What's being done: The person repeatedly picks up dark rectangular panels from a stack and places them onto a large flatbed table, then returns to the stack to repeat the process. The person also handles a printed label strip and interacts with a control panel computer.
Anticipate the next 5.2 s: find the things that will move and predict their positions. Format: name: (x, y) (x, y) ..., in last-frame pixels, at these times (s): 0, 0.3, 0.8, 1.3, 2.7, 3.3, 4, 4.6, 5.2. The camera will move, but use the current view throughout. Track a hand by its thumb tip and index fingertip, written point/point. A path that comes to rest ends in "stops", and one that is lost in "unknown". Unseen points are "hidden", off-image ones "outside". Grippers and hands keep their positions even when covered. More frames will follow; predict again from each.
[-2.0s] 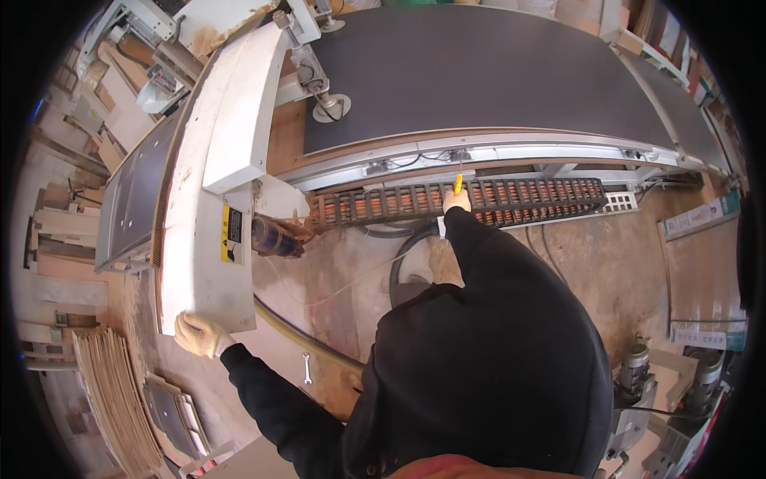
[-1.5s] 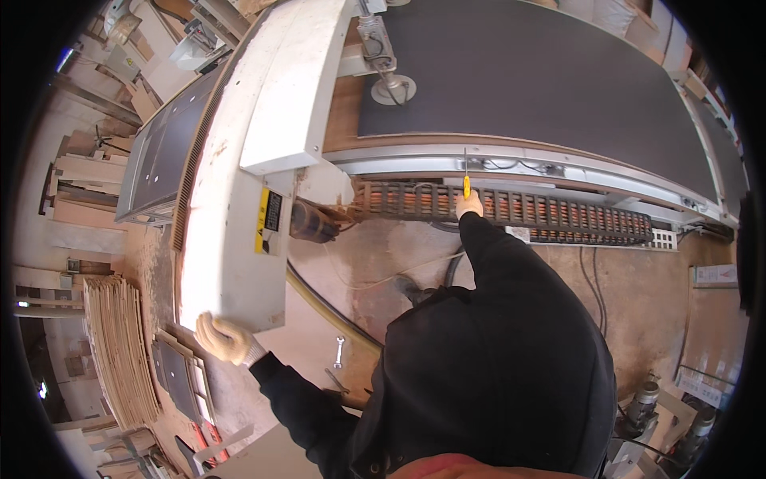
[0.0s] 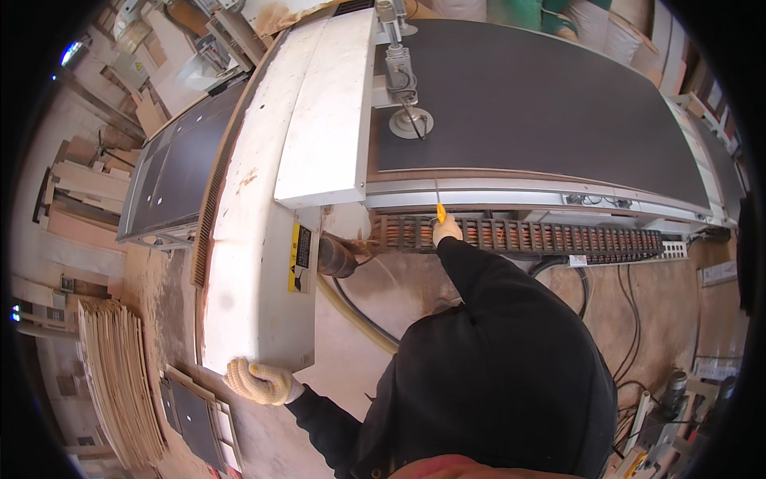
yellow air blow gun: (442, 214) (425, 212) (409, 209) hidden (247, 230) (215, 223) (187, 235) (174, 231) (177, 251)
left hand: (249, 368)/(241, 360) (248, 368)/(240, 360) (255, 366)/(249, 362) (272, 399)/(264, 388) (229, 364)/(233, 368) (187, 312)/(189, 314) (170, 257)/(170, 259) (158, 220)/(158, 225) (153, 219)/(157, 224)
right hand: (436, 221)/(444, 221) (423, 219)/(430, 218) (397, 213)/(401, 215) (400, 222)/(403, 222) (242, 235)/(247, 240) (211, 230)/(215, 232) (185, 242)/(189, 241) (171, 236)/(176, 234) (174, 255)/(179, 253)

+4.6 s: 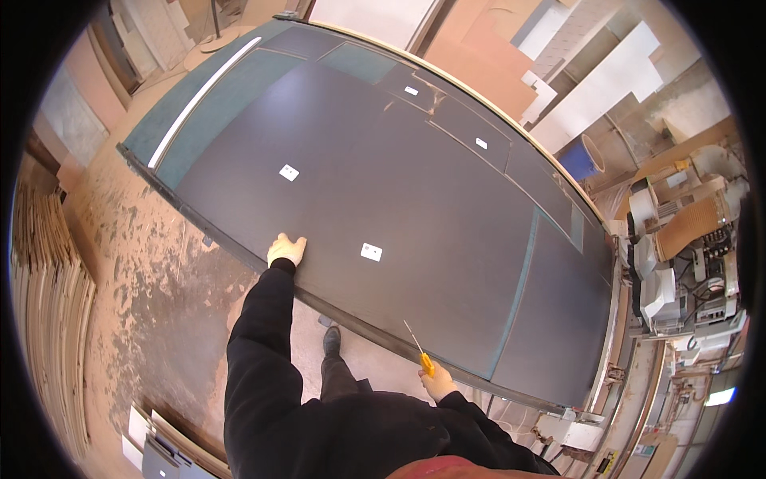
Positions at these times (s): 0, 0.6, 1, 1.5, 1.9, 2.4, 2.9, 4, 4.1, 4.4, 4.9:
yellow air blow gun: (427, 364) (385, 380) (497, 416) (471, 374) (426, 378) (202, 388) (163, 462) (217, 443) (226, 448) outside (439, 468)
large dark panel: (413, 228) (423, 230) (365, 291) (307, 355) (234, 402) outside outside outside stops
left hand: (300, 239)/(284, 241) (293, 231)/(286, 240) (203, 312)/(200, 324) (197, 422)/(198, 418) (183, 473)/(193, 474) outside outside outside outside outside/(242, 476) (322, 450)/(321, 449)
right hand: (418, 372)/(424, 368) (379, 387)/(385, 382) (490, 418)/(494, 420) (457, 377)/(461, 368) (406, 381)/(416, 370) (211, 400)/(203, 389) (169, 465)/(166, 463) (221, 450)/(221, 442) (231, 456)/(233, 448) outside (429, 469)/(424, 470)

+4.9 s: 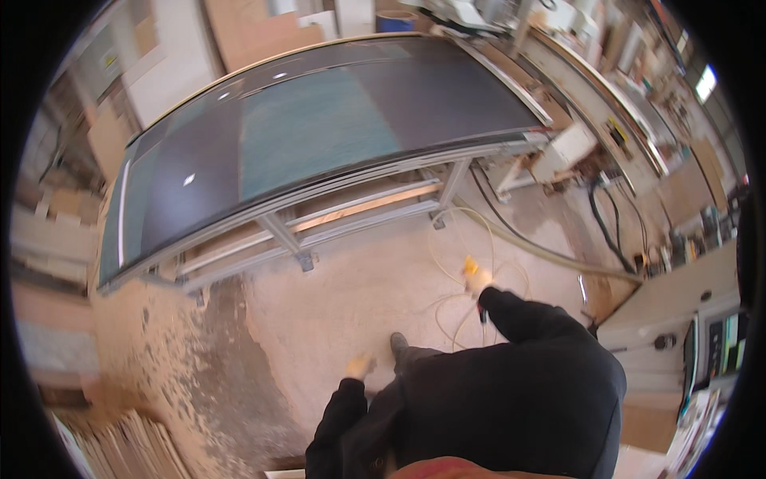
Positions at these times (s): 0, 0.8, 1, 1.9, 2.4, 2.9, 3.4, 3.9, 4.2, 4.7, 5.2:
yellow air blow gun: (470, 267) (486, 207) (511, 194) (454, 174) (549, 231) (636, 280) (737, 268) (738, 266) (734, 279) (734, 283) (733, 287)
long white label strip: hidden hidden hidden hidden (691, 361) (691, 361) (691, 361) (691, 361) (685, 361) (697, 353) (656, 334)
left hand: (368, 350)/(372, 353) (408, 152)/(410, 158) (434, 160)/(435, 166) (489, 242)/(462, 227) (546, 255)/(541, 241) (627, 287)/(629, 279) (734, 266)/(732, 262) (736, 267)/(733, 255) (731, 274)/(734, 262) (690, 334)/(691, 332) (667, 336)/(671, 328)
right hand: (461, 275)/(463, 283) (481, 214)/(485, 218) (504, 204)/(506, 204) (444, 182)/(445, 187) (538, 232)/(540, 235) (635, 331)/(631, 328) (684, 386)/(684, 386) (688, 399)/(689, 398) (686, 401)/(687, 398) (699, 387)/(700, 386) (671, 370)/(670, 355)

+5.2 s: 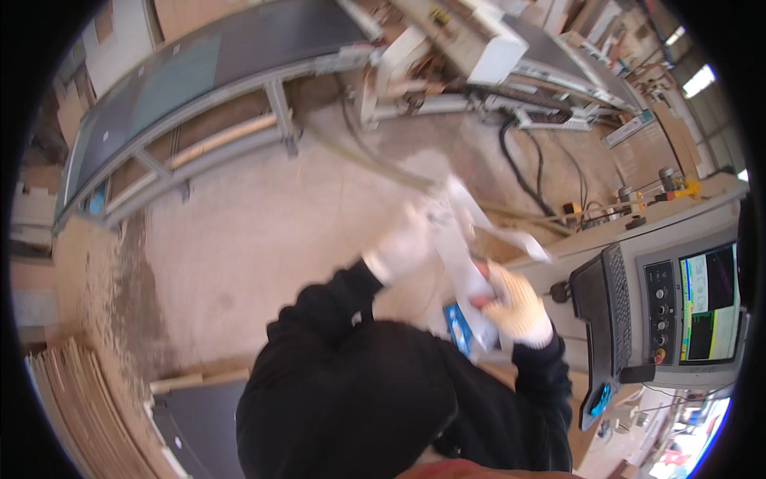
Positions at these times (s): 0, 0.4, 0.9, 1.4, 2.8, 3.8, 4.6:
long white label strip: (455, 234) (271, 205) (233, 160) (190, 121) (215, 47) (238, 52) (206, 59)
small white printed label: hidden hidden (207, 117) (230, 67) (272, 42) stops
small white printed label: hidden hidden hidden hidden (218, 15) (295, 13) (286, 6)
left hand: (419, 214)/(455, 208) (216, 179)/(223, 175) (209, 134)/(216, 139) (156, 116)/(160, 120) (213, 29)/(217, 32) (237, 57)/(236, 58) (198, 43)/(202, 44)
right hand: (482, 305)/(471, 269) (294, 219)/(276, 187) (226, 134)/(224, 131) (241, 72)/(242, 73) (220, 29)/(217, 28) (298, 13)/(305, 9) (215, 44)/(213, 44)

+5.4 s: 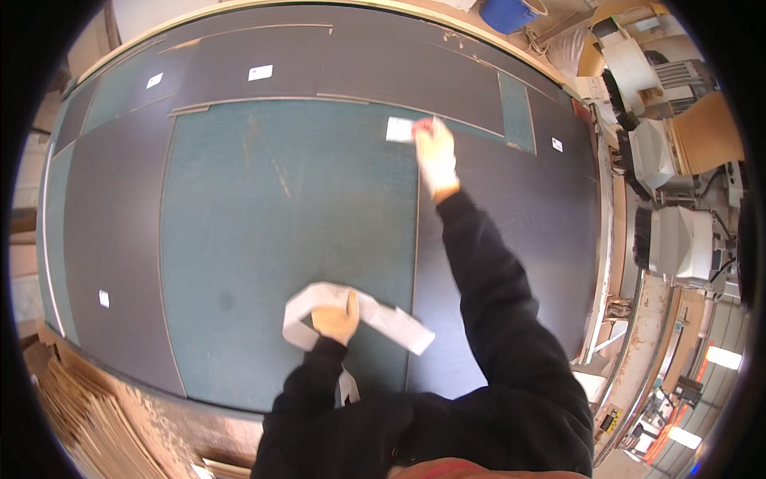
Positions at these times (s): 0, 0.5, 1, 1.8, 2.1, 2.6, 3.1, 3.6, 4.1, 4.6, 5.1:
long white label strip: (347, 302) (331, 293) (341, 305) (453, 478) outside outside outside outside outside stops
small white printed label: (401, 129) (402, 78) (408, 76) stops
left hand: (349, 293)/(344, 301) (357, 306)/(354, 307) (349, 282)/(351, 283) (389, 461)/(377, 453) (424, 456)/(423, 452) outside outside (497, 477)/(500, 473) outside (399, 465)/(395, 462) (371, 442)/(369, 441)
right hand: (419, 133)/(417, 132) (395, 93)/(412, 73) (383, 315)/(375, 293) (473, 452)/(473, 448) (455, 478)/(459, 468) outside outside outside outside outside (513, 410)/(514, 398)

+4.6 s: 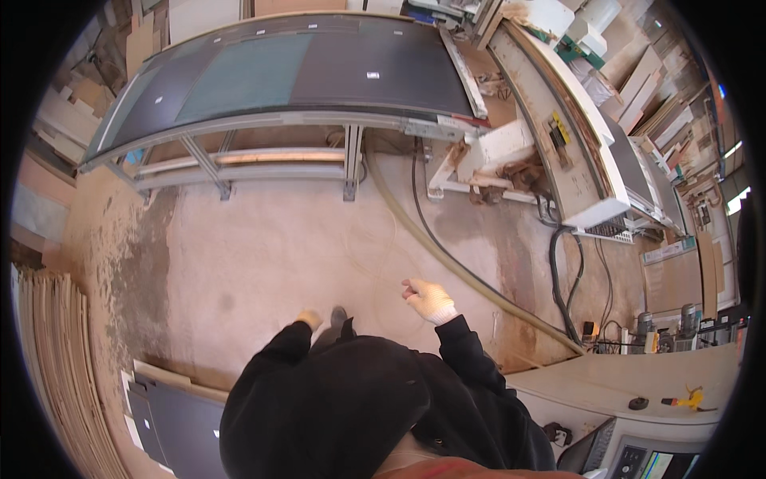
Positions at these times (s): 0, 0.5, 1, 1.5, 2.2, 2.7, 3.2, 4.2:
large dark panel: (373, 66) (373, 66) (367, 50) (362, 53) (274, 117) (214, 210) (163, 378) (189, 448)
small white printed label: (373, 75) (373, 75) (373, 75) (368, 78) (293, 152) (261, 215) (194, 354) (190, 444)
left hand: (321, 319)/(319, 320) (281, 241)/(281, 247) (286, 115)/(280, 118) (283, 113)/(280, 122) (211, 227)/(211, 239) (191, 321)/(206, 334) (225, 462)/(243, 466) (267, 435)/(284, 430)
right hand: (411, 296)/(408, 285) (407, 143)/(408, 140) (430, 127)/(428, 127) (431, 136)/(430, 138) (427, 163)/(440, 161) (383, 157)/(395, 164) (241, 205)/(262, 194) (151, 390)/(145, 391)

